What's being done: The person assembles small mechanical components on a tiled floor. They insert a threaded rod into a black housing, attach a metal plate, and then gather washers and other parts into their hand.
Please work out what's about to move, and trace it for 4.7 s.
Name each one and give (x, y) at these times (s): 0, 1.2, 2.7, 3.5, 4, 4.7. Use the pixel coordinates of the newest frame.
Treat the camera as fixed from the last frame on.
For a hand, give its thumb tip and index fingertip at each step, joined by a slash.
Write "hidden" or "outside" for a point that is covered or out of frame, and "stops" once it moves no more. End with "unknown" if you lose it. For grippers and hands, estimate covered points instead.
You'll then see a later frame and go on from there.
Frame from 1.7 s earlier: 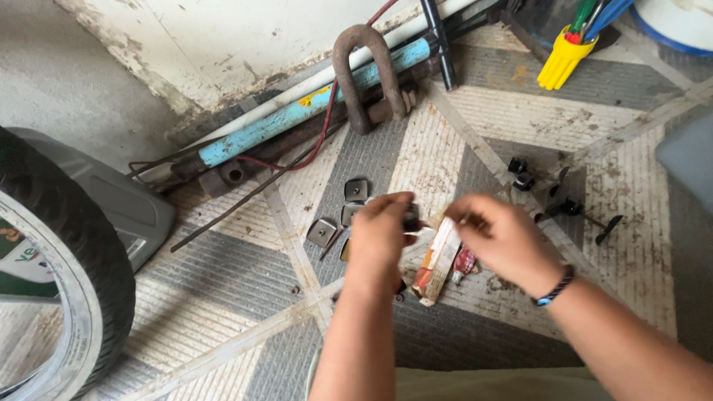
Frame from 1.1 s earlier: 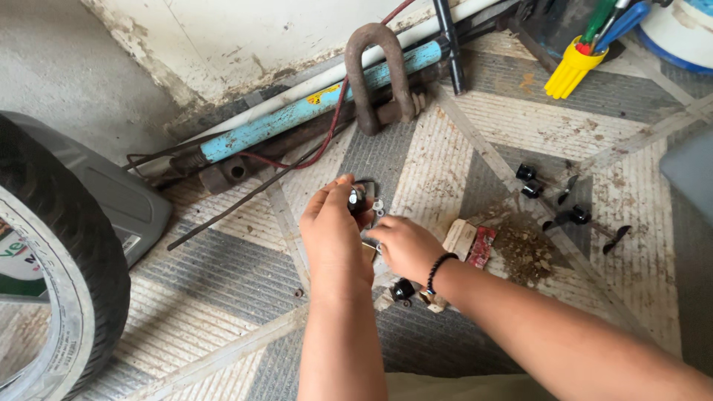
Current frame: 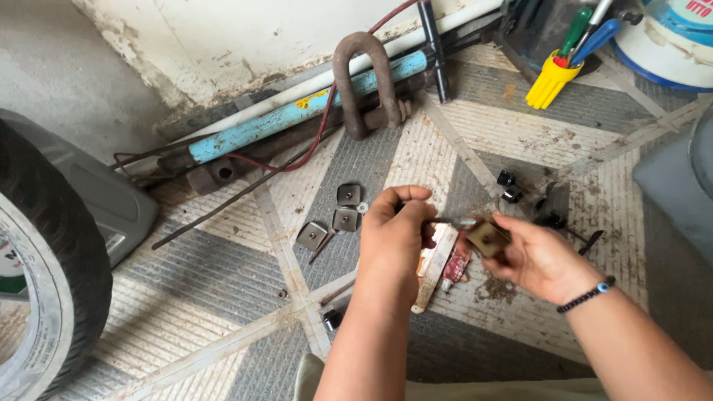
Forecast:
black round housing: (400, 207) (400, 209) (421, 222) (410, 216) (406, 214) (413, 215)
square metal plate: (487, 237) (461, 213) (481, 221) (477, 210) (468, 203) (474, 207)
left hand: (427, 204)/(427, 195) (422, 207)/(419, 197) (445, 226)/(446, 220) (437, 216)/(437, 213) stops
right hand: (502, 219)/(480, 225) (471, 228)/(452, 196) (492, 195)/(478, 234) (502, 210)/(474, 232) (536, 168)/(484, 226) (478, 229)/(462, 182)

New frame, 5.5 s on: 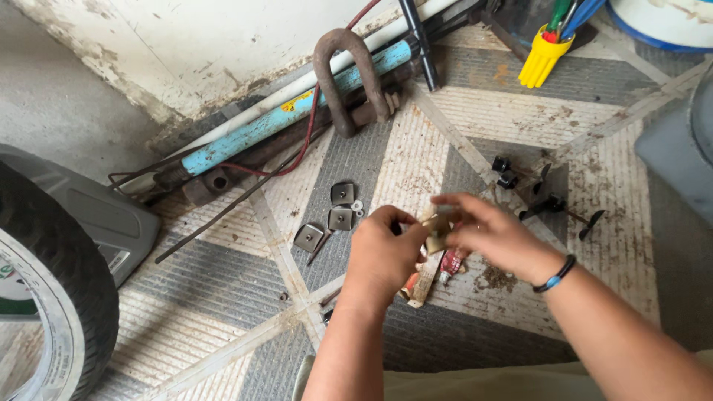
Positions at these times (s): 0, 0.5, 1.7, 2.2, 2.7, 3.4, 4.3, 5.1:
black round housing: (396, 228) (427, 237) (526, 226) stops
square metal plate: (436, 233) (454, 231) hidden (562, 258) stops
left hand: (430, 224)/(418, 230) (455, 242)/(444, 231) (288, 193)/(301, 190) (263, 205)/(271, 199) (363, 197)/(370, 199) (356, 201)/(365, 203) (245, 197)/(259, 191) (292, 193)/(307, 184)
right hand: (448, 236)/(434, 206) (463, 255)/(458, 241) (517, 233)/(527, 215) (326, 252)/(319, 235) (314, 275)/(295, 244) (272, 328)/(254, 299) (387, 356)/(375, 329) (374, 283)/(371, 270)

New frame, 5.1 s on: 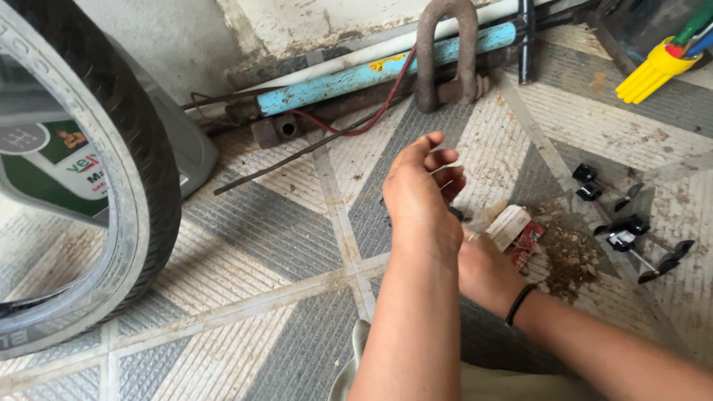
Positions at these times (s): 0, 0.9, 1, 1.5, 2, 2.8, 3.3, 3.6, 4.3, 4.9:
black round housing: hidden (411, 177) (403, 180) (414, 178) (432, 189) (445, 197) (453, 201) (456, 203) (468, 208) hidden
threaded metal rod: hidden hidden hidden hidden hidden (505, 202) (551, 196) (534, 196) (528, 204) hidden
small metal washer: (431, 183) (431, 183) (431, 183) (431, 183) hidden hidden (478, 202) (482, 208) (494, 215) hidden
left hand: (421, 142)/(438, 136) (399, 153)/(416, 153) (399, 156)/(411, 150) (400, 155)/(416, 144) (407, 158)/(437, 157) (507, 206)/(501, 206) (491, 191)/(485, 194) (495, 195)/(490, 194) (510, 197)/(505, 198) (512, 184)/(517, 205)
right hand: (447, 261)/(445, 247) (448, 187)/(449, 179) (433, 213)/(438, 219) (443, 199)/(442, 196) (440, 184)/(441, 176) (525, 210)/(515, 213) (588, 194)/(553, 190) (568, 198)/(531, 194) (545, 211)/(520, 195) (539, 211)/(525, 207)

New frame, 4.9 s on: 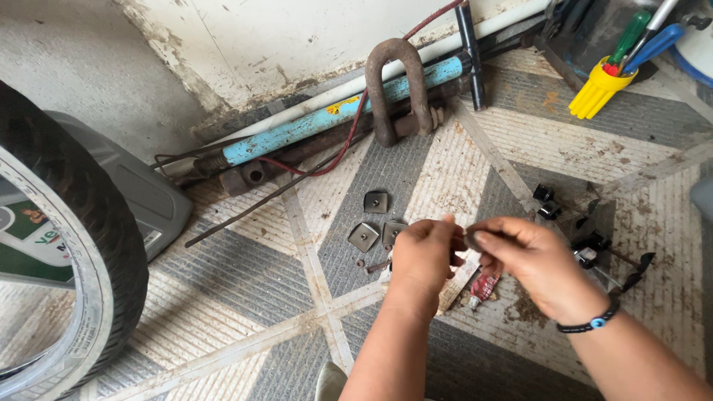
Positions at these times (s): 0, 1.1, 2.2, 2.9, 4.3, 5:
square metal plate: (375, 202) (375, 202) (508, 247) (515, 242) (503, 241) (517, 247)
black round housing: hidden (435, 240) (426, 221) (462, 241) (455, 243) (456, 245)
left hand: (450, 218)/(461, 236) (419, 225)/(436, 213) (408, 211)/(421, 202) (466, 216)/(470, 210) (453, 222)/(465, 220) (454, 221)/(463, 226)
right hand: (484, 239)/(473, 235) (475, 211)/(474, 207) (500, 233)/(493, 229) (533, 237)/(505, 223) (512, 255)/(495, 217) (523, 245)/(492, 226)

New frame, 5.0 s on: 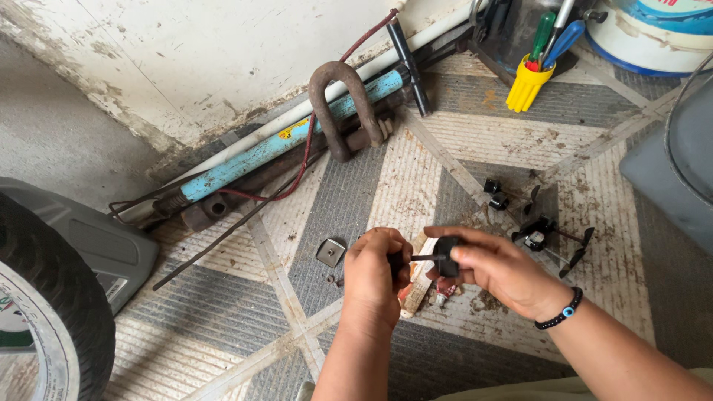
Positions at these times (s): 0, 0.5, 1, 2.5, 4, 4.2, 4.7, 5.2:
square metal plate: (448, 256) (447, 244) (452, 244) (453, 242) (455, 241) (457, 243) (467, 251) (454, 262)
black round housing: (396, 261) (390, 245) (400, 243) (398, 241) (400, 241) (401, 241) (413, 243) (424, 254)
threaded metal rod: (422, 257) (423, 246) (432, 245) (433, 242) (437, 242) (440, 245) (448, 248) (472, 231)
left hand: (391, 239)/(399, 241) (412, 248)/(401, 237) (419, 247)/(409, 238) (419, 242)/(410, 236) (422, 239)/(413, 234) (426, 238)/(415, 234) (436, 246)/(424, 228) (446, 269)/(434, 254)
right hand: (456, 252)/(430, 236) (459, 250)/(442, 221) (464, 233)/(445, 237) (461, 260)/(443, 234) (464, 267)/(445, 226) (458, 253)/(449, 233) (472, 232)/(462, 263) (464, 271)/(452, 241)

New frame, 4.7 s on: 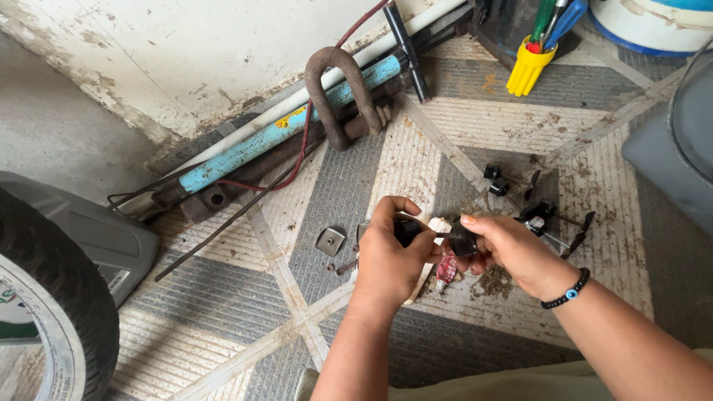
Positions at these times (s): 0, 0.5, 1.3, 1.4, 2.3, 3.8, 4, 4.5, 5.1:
square metal plate: (462, 238) (449, 250) (470, 193) (487, 187) (515, 190) stops
black round housing: (405, 229) (417, 241) (509, 207) (523, 205) (486, 191) hidden hidden hidden hidden
threaded metal rod: (441, 235) (467, 217) (497, 197) stops
black round housing: hidden hidden (357, 267) (355, 268) (343, 276) (248, 248) (252, 248) (253, 247) (262, 248)
left hand: (430, 233)/(417, 215) (441, 256)/(428, 241) (433, 216)/(429, 216) (412, 205)/(417, 211) (268, 209)/(308, 204) (255, 227)/(263, 214) (257, 221)/(268, 212) (264, 218)/(278, 210) (274, 211)/(289, 208)
right hand: (467, 219)/(457, 250) (459, 258)/(448, 229) (501, 216)/(488, 204) (515, 216)/(503, 201) (370, 282)/(354, 270) (334, 251)/(330, 240) (327, 242)/(327, 239) (339, 244)/(332, 231) (325, 262)/(330, 253)

